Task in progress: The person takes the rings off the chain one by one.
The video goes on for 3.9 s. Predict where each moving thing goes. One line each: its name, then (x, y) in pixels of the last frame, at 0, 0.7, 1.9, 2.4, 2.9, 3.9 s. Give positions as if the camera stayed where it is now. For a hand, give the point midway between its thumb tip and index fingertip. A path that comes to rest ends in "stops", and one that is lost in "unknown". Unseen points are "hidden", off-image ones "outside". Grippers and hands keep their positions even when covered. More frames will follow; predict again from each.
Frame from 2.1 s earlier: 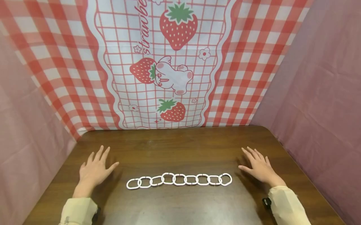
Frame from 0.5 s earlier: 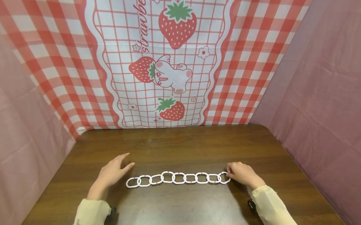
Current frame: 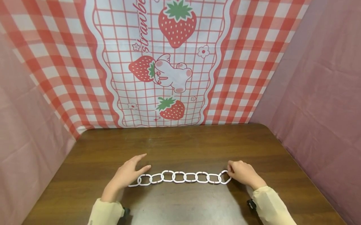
white plastic ring: (225, 177) (225, 175) (218, 165) (216, 164) (213, 163) (210, 163)
white plastic ring: (214, 179) (214, 178) (213, 171) (211, 169) (209, 169) (206, 169)
left hand: (152, 159) (162, 161) (182, 165) (196, 167) (205, 167) (211, 168)
right hand: (233, 172) (230, 170) (224, 162) (222, 160) (219, 159) (215, 158)

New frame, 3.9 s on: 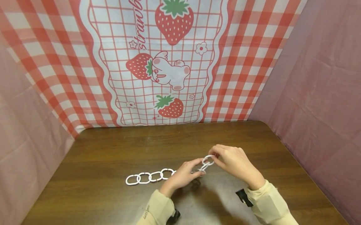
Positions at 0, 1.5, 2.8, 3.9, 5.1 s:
white plastic ring: (209, 161) (214, 156) (211, 161) (210, 163) (212, 152)
white plastic ring: (200, 172) (196, 171) (195, 172) stops
left hand: (210, 166) (204, 167) (202, 166) (201, 166) (199, 164)
right hand: (213, 156) (219, 150) (211, 153) (210, 154) (217, 145)

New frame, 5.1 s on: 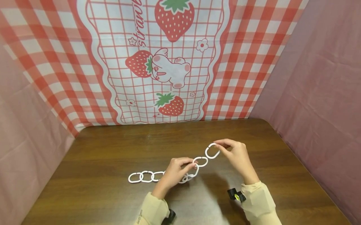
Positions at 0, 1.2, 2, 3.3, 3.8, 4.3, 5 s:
white plastic ring: (213, 151) (212, 152) (213, 159) (214, 162) stops
right hand: (218, 144) (220, 147) (220, 156) (222, 160) (217, 155) (208, 162) (208, 156)

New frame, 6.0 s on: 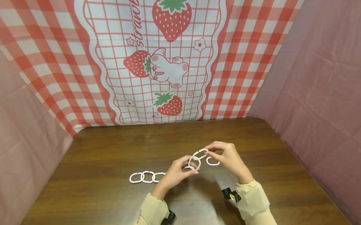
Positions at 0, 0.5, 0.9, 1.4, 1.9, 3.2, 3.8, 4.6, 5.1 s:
white plastic ring: (194, 163) (194, 162) (193, 160) (192, 157) (191, 155) (193, 156) (195, 157) (197, 160) (198, 161)
left hand: (202, 166) (199, 163) (198, 162) (194, 159) (193, 156) (192, 155) (195, 156) (197, 157) (198, 159)

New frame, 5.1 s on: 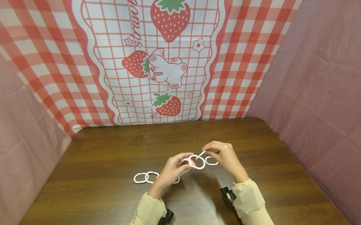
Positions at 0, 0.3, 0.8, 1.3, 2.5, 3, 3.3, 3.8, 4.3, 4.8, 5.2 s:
white plastic ring: (201, 154) (202, 153) (202, 155) (202, 156) (199, 159) stops
right hand: (207, 151) (208, 150) (208, 150) (209, 152) (207, 158) (207, 160) (207, 161) (208, 160) (202, 163) (199, 164) (200, 161)

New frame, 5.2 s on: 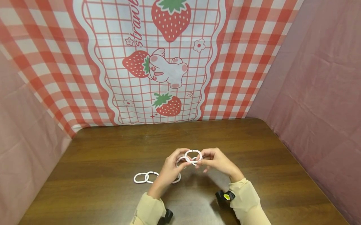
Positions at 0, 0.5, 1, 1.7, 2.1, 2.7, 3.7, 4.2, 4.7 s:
white plastic ring: (193, 156) (194, 155) (196, 153) (197, 152) (199, 150) (199, 152) (195, 156) stops
chain of white plastic rings: (158, 176) (158, 175) (158, 174) (159, 173) (161, 172) stops
right hand: (200, 161) (201, 158) (203, 154) (204, 151) (206, 150) (206, 149) (202, 153) stops

